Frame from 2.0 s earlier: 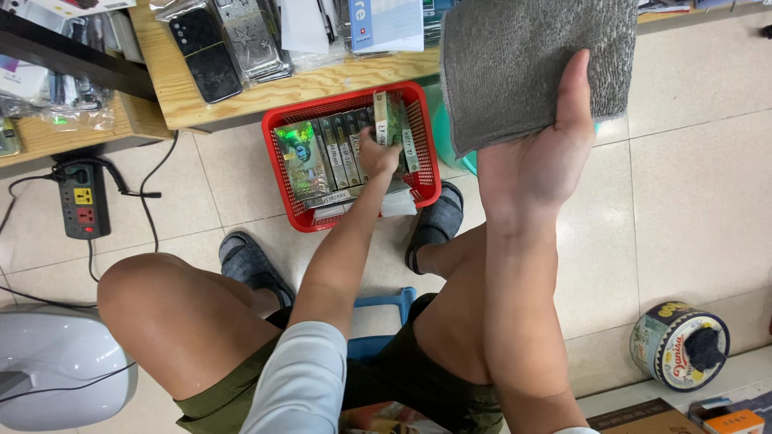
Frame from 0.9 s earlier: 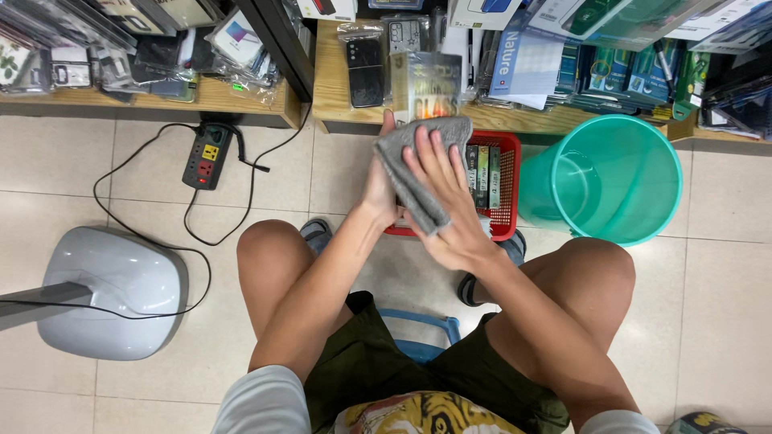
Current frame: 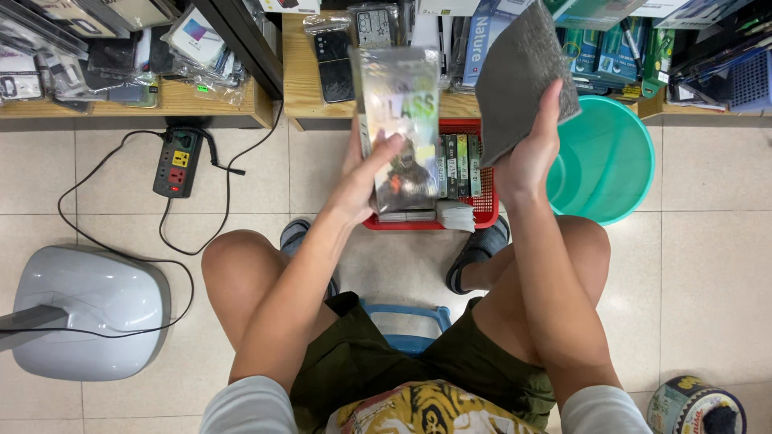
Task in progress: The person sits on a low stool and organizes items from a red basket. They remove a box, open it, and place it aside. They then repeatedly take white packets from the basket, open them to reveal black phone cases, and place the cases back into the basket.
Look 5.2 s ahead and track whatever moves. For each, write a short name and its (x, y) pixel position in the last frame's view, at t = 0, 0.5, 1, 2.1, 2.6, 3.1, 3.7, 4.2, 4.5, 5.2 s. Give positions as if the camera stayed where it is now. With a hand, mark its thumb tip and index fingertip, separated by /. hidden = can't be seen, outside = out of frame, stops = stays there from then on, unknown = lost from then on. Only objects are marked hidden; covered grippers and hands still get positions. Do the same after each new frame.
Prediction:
gray cleaning cloth: (521, 82) (412, 168) (489, 94) (427, 160) (427, 132) (490, 85) (445, 166) (455, 134) (495, 100) (452, 134)
holographic screen protector box: (401, 129) (371, 105) (436, 148) (380, 111) (407, 159) (442, 193) (375, 115) (416, 146) (436, 173) (411, 148)
left hand: (399, 143)/(371, 100) (365, 97)/(322, 63) (434, 148)/(407, 93) (347, 87)/(361, 69) (403, 118)/(401, 92) (448, 168)/(462, 131) (342, 84)/(388, 84) (408, 116)/(412, 107) (433, 143)/(439, 128) (434, 144)/(425, 128)
right hand: (556, 92)/(534, 66) (416, 199)/(421, 122) (488, 124)/(508, 51) (396, 177)/(418, 139) (423, 170)/(425, 109) (507, 106)/(499, 50) (462, 174)/(437, 146) (451, 161)/(460, 98) (496, 134)/(492, 70) (431, 192)/(421, 130)

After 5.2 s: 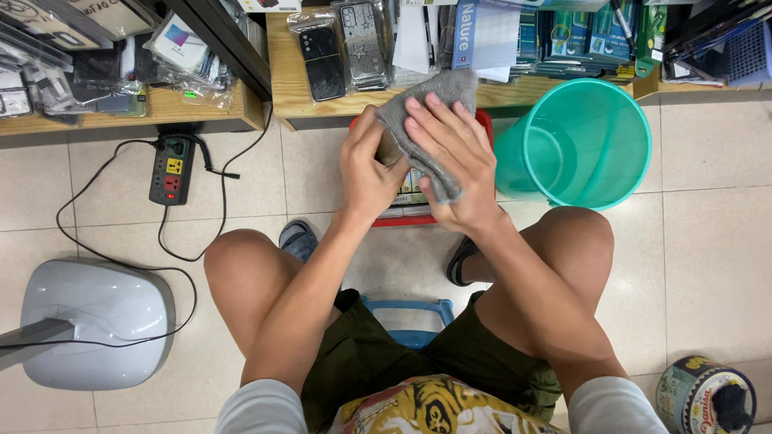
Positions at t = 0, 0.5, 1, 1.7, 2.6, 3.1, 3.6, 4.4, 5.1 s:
gray cleaning cloth: (428, 127) (451, 112) (406, 141) (403, 181) (530, 166) stops
holographic screen protector box: (396, 142) (377, 119) (340, 113) (319, 87) (395, 130) (373, 140) (382, 155) (399, 165) (381, 116)
left hand: (419, 136)/(409, 121) (392, 127)/(364, 100) (286, 91)/(319, 95) (265, 72)/(287, 57) (376, 98)/(375, 97) (332, 99)/(345, 91) (355, 106)/(374, 108) (377, 107)/(413, 124) (423, 139)/(356, 75)
right hand: (415, 186)/(403, 123) (468, 107)/(468, 92) (400, 154)/(411, 125) (420, 154)/(430, 179) (439, 141)/(438, 170) (412, 177)/(413, 193) (415, 205)/(409, 193) (422, 197)/(417, 185) (417, 151)/(421, 143)

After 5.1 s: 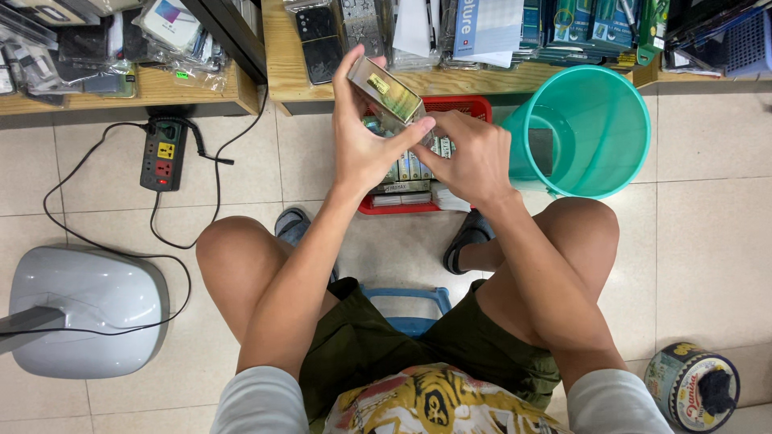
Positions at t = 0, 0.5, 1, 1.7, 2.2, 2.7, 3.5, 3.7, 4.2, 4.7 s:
holographic screen protector box: (386, 96) (400, 110) (410, 113) (415, 121) (429, 114) (407, 109) (400, 106) (402, 111) (421, 115) (434, 126)
left hand: (430, 120)/(362, 51) (421, 133)/(399, 73) (419, 133)/(417, 86) (439, 127)/(390, 68) (459, 147)/(429, 86) (427, 119)/(412, 74) (433, 140)/(387, 56) (436, 145)/(393, 62) (434, 151)/(407, 70) (434, 158)/(440, 87)
right hand: (421, 134)/(426, 126) (415, 137)/(419, 121) (418, 135)/(430, 107) (432, 155)/(406, 143) (434, 123)/(437, 108) (420, 143)/(426, 123) (432, 141)/(432, 138) (426, 144)/(439, 128) (454, 124)/(463, 69) (427, 115)/(438, 72)

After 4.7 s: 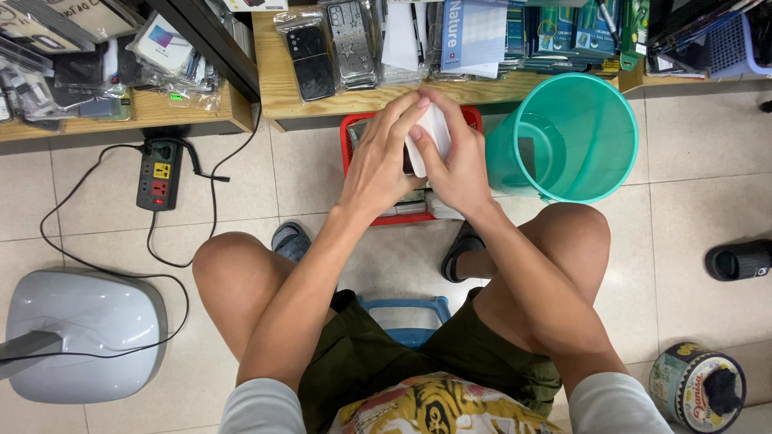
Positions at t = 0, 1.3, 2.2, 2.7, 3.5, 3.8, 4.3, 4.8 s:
holographic screen protector box: (422, 139) (344, 70) (322, 86) (353, 91) (372, 168) (364, 179) (384, 203) (391, 210)
stack of white packets: hidden hidden (485, 68) (506, 66) (537, 69) (526, 73) (510, 71) (494, 73)
left hand: (424, 169)/(425, 101) (371, 121)/(346, 83) (269, 88)/(335, 78) (305, 80)/(362, 84) (363, 168)/(361, 163) (353, 179)/(346, 168) (374, 209)/(370, 215) (401, 219)/(402, 230)
right hand: (414, 129)/(423, 87) (434, 102)/(425, 101) (526, 72)/(545, 67) (552, 68)/(563, 64) (576, 55)/(585, 57) (566, 59)/(575, 57) (551, 57)/(566, 55) (535, 61)/(550, 60)

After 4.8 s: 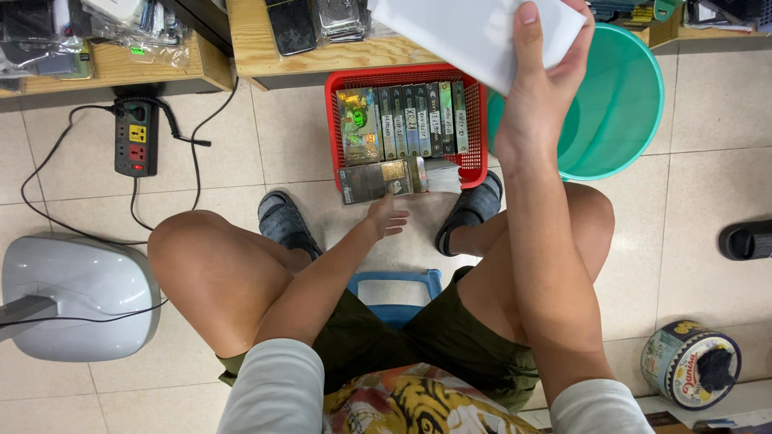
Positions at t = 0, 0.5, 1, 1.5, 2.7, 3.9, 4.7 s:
stack of white packets: (480, 29) (464, 34) (446, 31) (383, 57) (349, 53) (344, 46) (357, 37)
left hand: (390, 192)/(392, 202) (387, 186)/(367, 169) (357, 77)/(376, 74) (330, 74)/(342, 64) (390, 106)/(357, 46) (351, 77)/(353, 58) (315, 61)/(328, 50)
right hand: (531, 14)/(553, 12) (511, 14)/(538, 8) (493, 19)/(520, 2) (454, 29)/outside (370, 88)/(371, 71) (391, 83)/(415, 53) (401, 51)/(403, 62)

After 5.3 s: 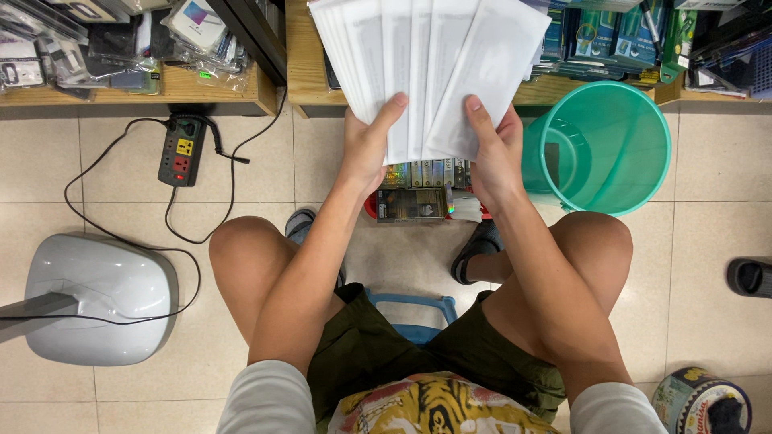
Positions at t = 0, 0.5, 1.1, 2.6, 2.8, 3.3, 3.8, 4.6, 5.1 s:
stack of white packets: (426, 75) (426, 72) (426, 72) (398, 105) (388, 101) (419, 102) (399, 97) (396, 125) (386, 133)
left hand: (402, 93)/(392, 82) (396, 88)/(390, 68) (359, 79)/(373, 60) (421, 104)/(395, 89) (404, 95)/(374, 72) (470, 150)/(410, 52) (451, 129)/(388, 56) (401, 97)/(345, 66) (355, 92)/(322, 70)
right hand: (471, 88)/(472, 93) (480, 97)/(481, 81) (483, 96)/(486, 80) (415, 131)/(431, 113) (410, 146)/(426, 102) (444, 109)/(415, 101) (445, 121)/(425, 109) (408, 154)/(403, 145) (392, 159)/(390, 154)

